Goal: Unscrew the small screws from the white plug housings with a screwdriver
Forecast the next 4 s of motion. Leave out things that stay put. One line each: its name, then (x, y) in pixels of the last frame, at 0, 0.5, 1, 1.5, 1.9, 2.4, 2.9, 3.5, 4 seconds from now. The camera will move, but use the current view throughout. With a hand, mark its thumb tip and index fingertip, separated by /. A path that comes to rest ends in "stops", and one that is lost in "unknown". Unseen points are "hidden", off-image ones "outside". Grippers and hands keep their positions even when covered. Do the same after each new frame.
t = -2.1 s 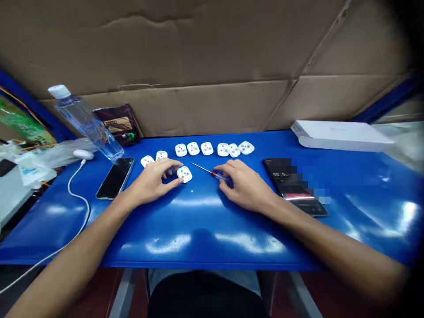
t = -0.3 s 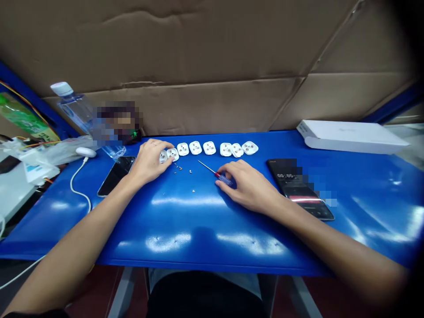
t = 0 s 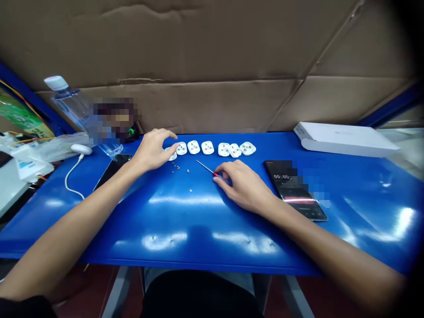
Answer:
small screwdriver with red and clear handle: (214, 173) (216, 171) (223, 164) (217, 167) (219, 166) (216, 167) (215, 169) (216, 170) (205, 160)
white plug housing: (182, 148) (181, 141) (179, 193) (180, 190) (179, 193) (178, 193) (173, 189) (175, 189) (179, 187)
left hand: (178, 145)/(178, 141) (185, 139)/(184, 139) (182, 189)/(183, 190) (193, 191)/(190, 188) (190, 183)/(191, 185) (188, 183)/(192, 182) (182, 170)/(184, 168) (179, 196)/(177, 186) (182, 196)/(183, 181)
right hand: (215, 177)/(216, 176) (220, 172)/(219, 175) (228, 166)/(223, 169) (223, 168)/(218, 171) (224, 168)/(220, 170) (221, 169)/(217, 171) (220, 171)/(216, 172) (221, 172)/(216, 173) (206, 159)/(207, 156)

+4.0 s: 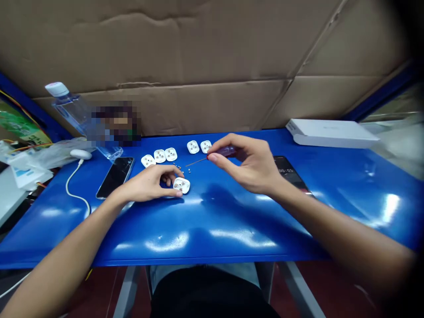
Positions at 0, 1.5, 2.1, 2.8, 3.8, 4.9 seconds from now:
small screwdriver with red and clear handle: (208, 157) (204, 176) stops
right hand: (209, 156)/(210, 154) (205, 179)/(203, 176) (208, 172)/(207, 172) (210, 176)/(202, 166) (206, 181)/(201, 171) (209, 178)/(201, 167)

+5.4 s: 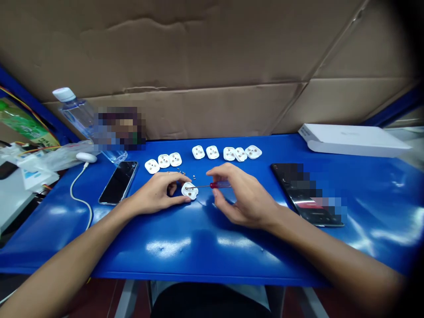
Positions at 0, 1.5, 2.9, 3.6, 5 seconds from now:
small screwdriver with red and clear handle: (213, 185) (210, 186) (212, 173) (216, 182) (213, 184)
left hand: (192, 200)/(192, 185) (192, 198)/(192, 186) (189, 190)/(195, 178) (189, 189)/(188, 178) (189, 200)/(191, 186)
right hand: (214, 189)/(206, 177) (211, 187)/(205, 180) (214, 175)/(209, 167) (219, 179)/(211, 171) (214, 184)/(206, 179)

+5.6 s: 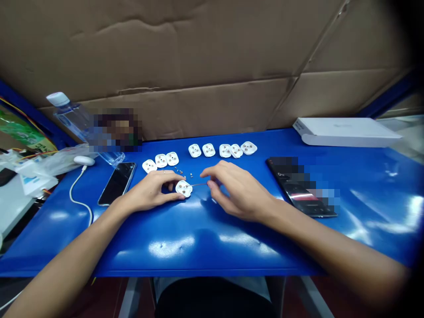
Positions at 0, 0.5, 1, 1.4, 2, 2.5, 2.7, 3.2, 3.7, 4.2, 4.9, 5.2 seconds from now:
right hand: (211, 182)/(202, 179) (212, 183)/(205, 181) (210, 186)/(202, 177) (214, 180)/(205, 172) (209, 178)/(204, 169) (211, 180)/(205, 174) (209, 183)/(204, 175) (209, 180)/(205, 177) (212, 183)/(204, 178) (211, 183)/(204, 177) (208, 180)/(205, 177) (211, 176)/(207, 175)

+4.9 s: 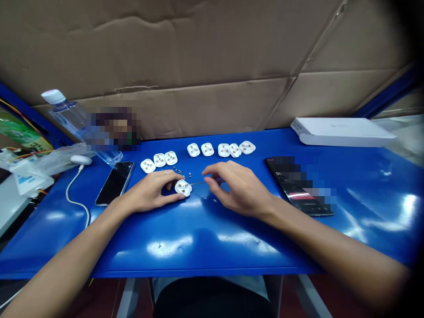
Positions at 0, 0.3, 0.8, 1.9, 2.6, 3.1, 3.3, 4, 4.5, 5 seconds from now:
small screwdriver with red and clear handle: (206, 180) (207, 176) (205, 169) (207, 185) (206, 188) (203, 186) (205, 185) (205, 188) stops
left hand: (186, 198)/(187, 182) (186, 199)/(188, 184) (179, 181)/(189, 177) (186, 201)/(188, 184) (186, 198)/(188, 183) (185, 197)/(191, 182) (185, 198)/(191, 181) stops
right hand: (207, 180)/(204, 177) (210, 176)/(206, 175) (208, 173)/(203, 170) (210, 184)/(202, 181) (207, 187)/(200, 182) (206, 190)/(194, 185) (204, 189)/(200, 184) (205, 186)/(198, 182) (206, 185)/(199, 181) (207, 189)/(196, 186)

